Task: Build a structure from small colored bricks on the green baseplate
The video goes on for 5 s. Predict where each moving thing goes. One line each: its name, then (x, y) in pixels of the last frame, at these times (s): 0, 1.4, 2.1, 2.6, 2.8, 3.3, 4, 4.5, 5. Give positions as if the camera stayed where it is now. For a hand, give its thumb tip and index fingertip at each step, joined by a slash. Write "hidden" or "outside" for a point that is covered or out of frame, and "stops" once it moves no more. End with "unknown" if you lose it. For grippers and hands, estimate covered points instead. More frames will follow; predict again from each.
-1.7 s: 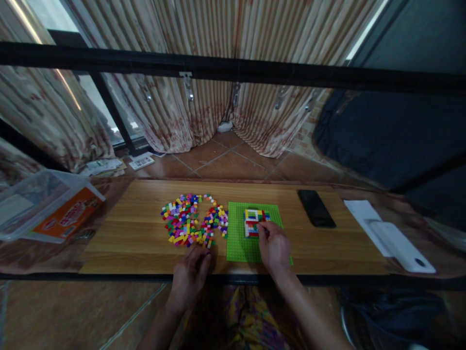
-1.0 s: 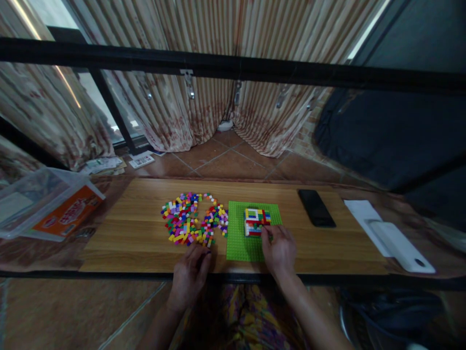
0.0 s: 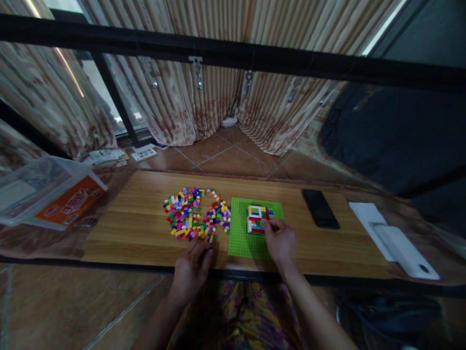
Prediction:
small toy brick: hidden (214, 245) (278, 229) (272, 221) (273, 221) (272, 218) (265, 219) hidden hidden
small toy brick: hidden hidden hidden hidden hidden hidden hidden (226, 231) (254, 231)
right hand: (265, 219)/(265, 226) (218, 247)/(212, 246) (280, 228)/(278, 227) (274, 222)/(272, 221) (274, 222)/(274, 220) (274, 217)/(274, 216) (267, 223)/(266, 220) (229, 234)/(228, 233) (259, 236)/(256, 232)

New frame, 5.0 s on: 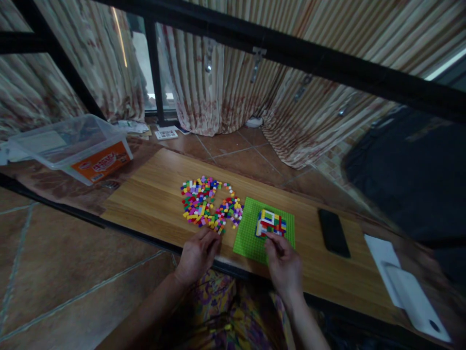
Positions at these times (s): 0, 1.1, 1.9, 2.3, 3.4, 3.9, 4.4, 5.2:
small toy brick: (264, 234) (276, 228) (277, 226) (278, 227) hidden hidden hidden hidden
small toy brick: hidden hidden hidden hidden (232, 223) (277, 233) (278, 227) (279, 227)
right hand: (268, 241)/(265, 236) (279, 230)/(276, 229) (279, 228)/(279, 228) (281, 228)/(281, 226) (235, 229)/(227, 231) (282, 237)/(275, 234) (281, 231)/(277, 227) (281, 229)/(280, 227)

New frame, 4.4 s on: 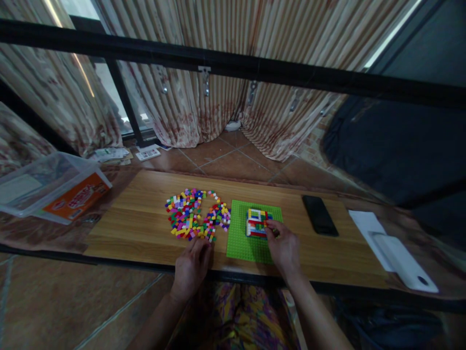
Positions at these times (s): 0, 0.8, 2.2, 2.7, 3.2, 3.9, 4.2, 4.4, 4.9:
small lilac brick: hidden hidden (208, 248) (209, 249) (256, 238) (267, 226) stops
right hand: (269, 227)/(265, 224) (268, 225)/(269, 223) (211, 250)/(209, 249) (213, 250)/(209, 252) (258, 239)/(257, 239) (268, 225)/(269, 230) stops

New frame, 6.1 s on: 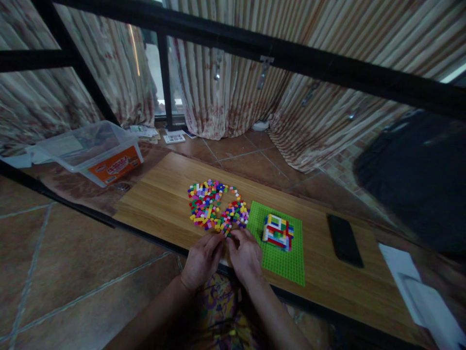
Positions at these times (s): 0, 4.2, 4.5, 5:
left hand: (222, 246)/(227, 241) (219, 238)/(216, 233) (225, 238)/(221, 232) (225, 234)/(225, 233)

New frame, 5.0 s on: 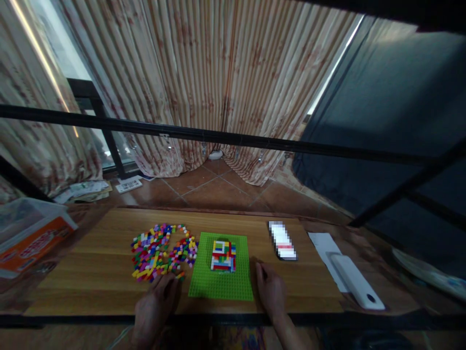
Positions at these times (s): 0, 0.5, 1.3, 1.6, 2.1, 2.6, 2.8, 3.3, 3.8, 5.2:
left hand: (173, 280)/(176, 279) (169, 282)/(169, 280) (169, 287)/(175, 278) (172, 288)/(176, 285) (194, 270)/(198, 254) (193, 252)/(198, 248) (185, 252)/(190, 246) (200, 239)/(201, 234) (184, 243)/(190, 241) (156, 227)/(161, 223)

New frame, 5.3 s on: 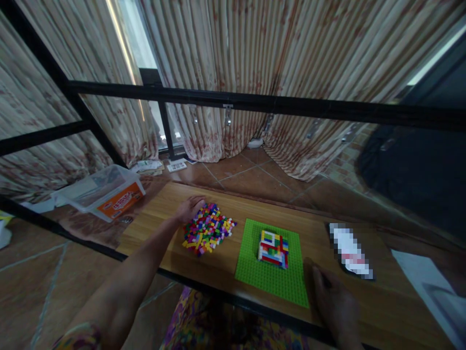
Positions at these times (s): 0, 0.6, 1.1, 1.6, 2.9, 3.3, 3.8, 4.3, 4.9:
left hand: (203, 203)/(207, 201) (217, 216)/(222, 214) (196, 209)/(198, 205) (204, 214)/(208, 211) (189, 227)/(188, 219) (178, 217)/(176, 211) (177, 207)/(179, 204) stops
right hand: (313, 270)/(313, 273) (314, 270)/(314, 273) (313, 268)/(313, 272) (313, 268)/(313, 271) (314, 269)/(315, 273) (314, 269)/(314, 272) (313, 269)/(315, 274) (277, 271)/(276, 271) (230, 234)/(230, 235)

